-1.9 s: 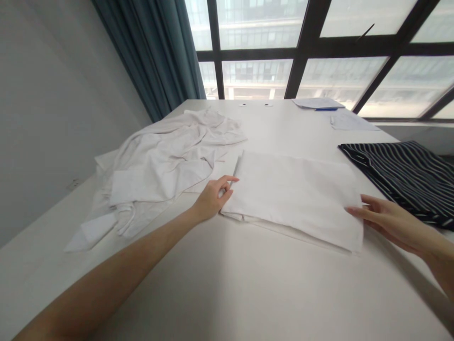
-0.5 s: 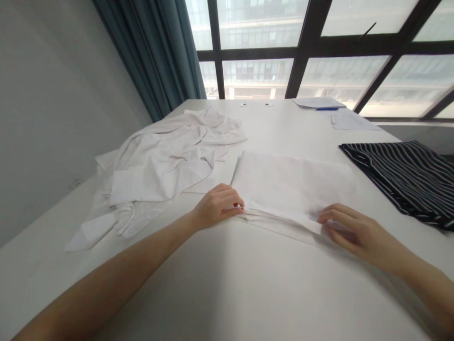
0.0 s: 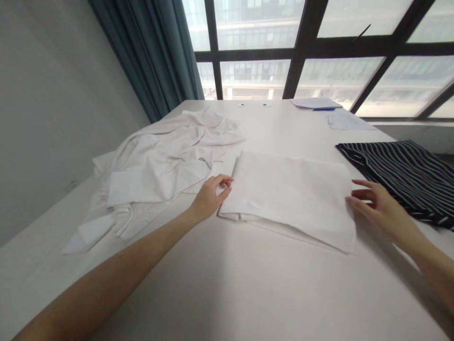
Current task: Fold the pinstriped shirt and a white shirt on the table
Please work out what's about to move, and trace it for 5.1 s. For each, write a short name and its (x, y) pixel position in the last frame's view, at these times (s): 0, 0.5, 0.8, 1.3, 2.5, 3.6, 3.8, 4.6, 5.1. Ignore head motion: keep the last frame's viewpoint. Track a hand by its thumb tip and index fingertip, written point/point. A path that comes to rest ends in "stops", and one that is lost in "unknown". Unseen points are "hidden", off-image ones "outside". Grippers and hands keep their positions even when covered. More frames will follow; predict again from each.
left hand: (230, 188)/(233, 182) (231, 193)/(240, 174) (236, 198)/(240, 191) (240, 204)/(239, 206) (232, 187)/(231, 185) (237, 198)/(247, 189) (238, 199)/(248, 188) (235, 196)/(244, 190) (235, 195)/(246, 190)
right hand: (347, 196)/(351, 184) (344, 193)/(349, 184) (342, 201)/(345, 188) (317, 224)/(310, 221) (347, 195)/(355, 191) (340, 201)/(344, 193) (342, 199)/(349, 191) (355, 193)/(358, 177) (333, 204)/(334, 198)

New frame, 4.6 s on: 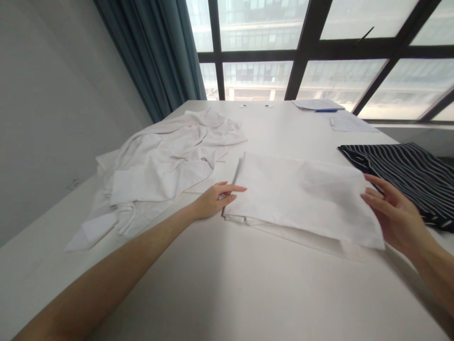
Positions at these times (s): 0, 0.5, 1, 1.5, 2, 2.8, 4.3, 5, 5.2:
left hand: (237, 196)/(246, 191) (237, 195)/(247, 191) (239, 197)/(251, 187) (235, 190)/(245, 180) (236, 196)/(246, 187) (233, 197)/(244, 190) (248, 219)/(242, 224) (246, 223)/(241, 229) (245, 225)/(242, 234)
right hand: (357, 195)/(360, 179) (335, 206)/(336, 200) (339, 201)/(353, 202) (347, 196)/(360, 183) (329, 212)/(323, 197) (320, 238)/(317, 243) (320, 235)/(325, 243) (327, 241)/(328, 248) (327, 230)/(339, 245)

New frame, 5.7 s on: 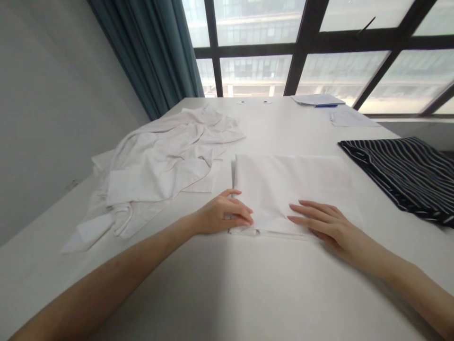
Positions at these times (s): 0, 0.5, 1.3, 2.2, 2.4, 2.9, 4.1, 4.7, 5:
left hand: (250, 223)/(251, 225) (245, 227)/(263, 233) (245, 212)/(260, 208) (228, 207)/(253, 208) (231, 214)/(250, 216) (242, 224)/(234, 225) (250, 235)/(236, 233) (242, 229)/(235, 231) (243, 230)/(234, 230)
right hand: (313, 229)/(287, 218) (312, 232)/(288, 226) (312, 238)/(285, 238) (307, 236)/(300, 238) (308, 235)/(304, 238) (307, 234)/(304, 238) (306, 235)/(303, 238) (315, 226)/(308, 227) (315, 224)/(310, 225)

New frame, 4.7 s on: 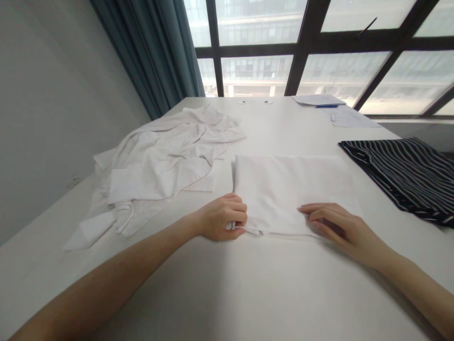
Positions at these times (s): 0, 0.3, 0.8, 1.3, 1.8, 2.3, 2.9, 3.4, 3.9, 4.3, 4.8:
left hand: (243, 228)/(236, 230) (244, 229)/(235, 229) (246, 224)/(233, 228) (247, 228)/(233, 230) (251, 233)/(240, 225) (248, 229)/(241, 226) (233, 226)/(242, 226) (248, 225)/(246, 223) (248, 238)/(262, 221) (247, 233)/(266, 229) (247, 233)/(265, 231)
right hand: (315, 226)/(308, 226) (315, 223)/(311, 224) (312, 226)/(307, 224) (312, 226)/(306, 226) (313, 227)/(305, 226) (313, 227)/(305, 226) (312, 227)/(306, 226) (313, 226)/(305, 226) (313, 226)/(306, 226) (311, 226)/(296, 214) (320, 219)/(308, 204)

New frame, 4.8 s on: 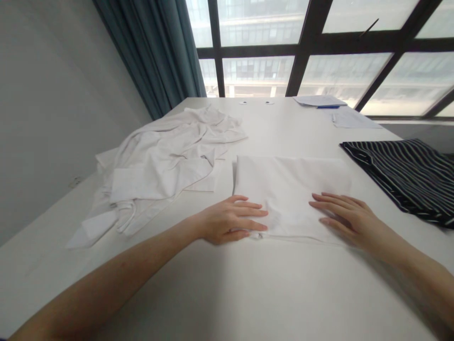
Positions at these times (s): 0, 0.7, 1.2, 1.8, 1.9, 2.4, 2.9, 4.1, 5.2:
folded white shirt: (294, 195) (294, 195) (294, 196) (294, 197) (294, 196) (293, 196) (294, 200) (292, 221) (299, 228)
left hand: (248, 234)/(266, 232) (247, 232)/(268, 236) (253, 223)/(266, 214) (275, 223)/(281, 197) (278, 224)/(282, 194) (276, 232)/(283, 206) (273, 239)/(290, 237) (255, 202)/(259, 180) (235, 182)/(246, 171)
right hand: (321, 220)/(310, 205) (317, 219)/(299, 205) (312, 218)/(300, 203) (312, 218)/(300, 203) (313, 218)/(301, 203) (300, 209)/(296, 198) (295, 223)/(287, 197) (282, 199)/(274, 184) (334, 174)/(329, 166)

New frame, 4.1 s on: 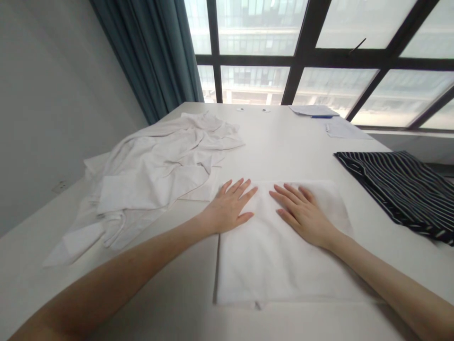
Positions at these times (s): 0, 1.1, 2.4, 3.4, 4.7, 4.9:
folded white shirt: (289, 233) (297, 241) (298, 247) (298, 250) (298, 252) (295, 245)
left hand: (252, 212)/(257, 189) (232, 192)/(244, 181) (233, 193)/(242, 180) (239, 190)/(244, 183) (242, 200)/(244, 189) (243, 196)/(245, 186)
right hand: (279, 209)/(271, 194) (331, 185)/(325, 176) unknown

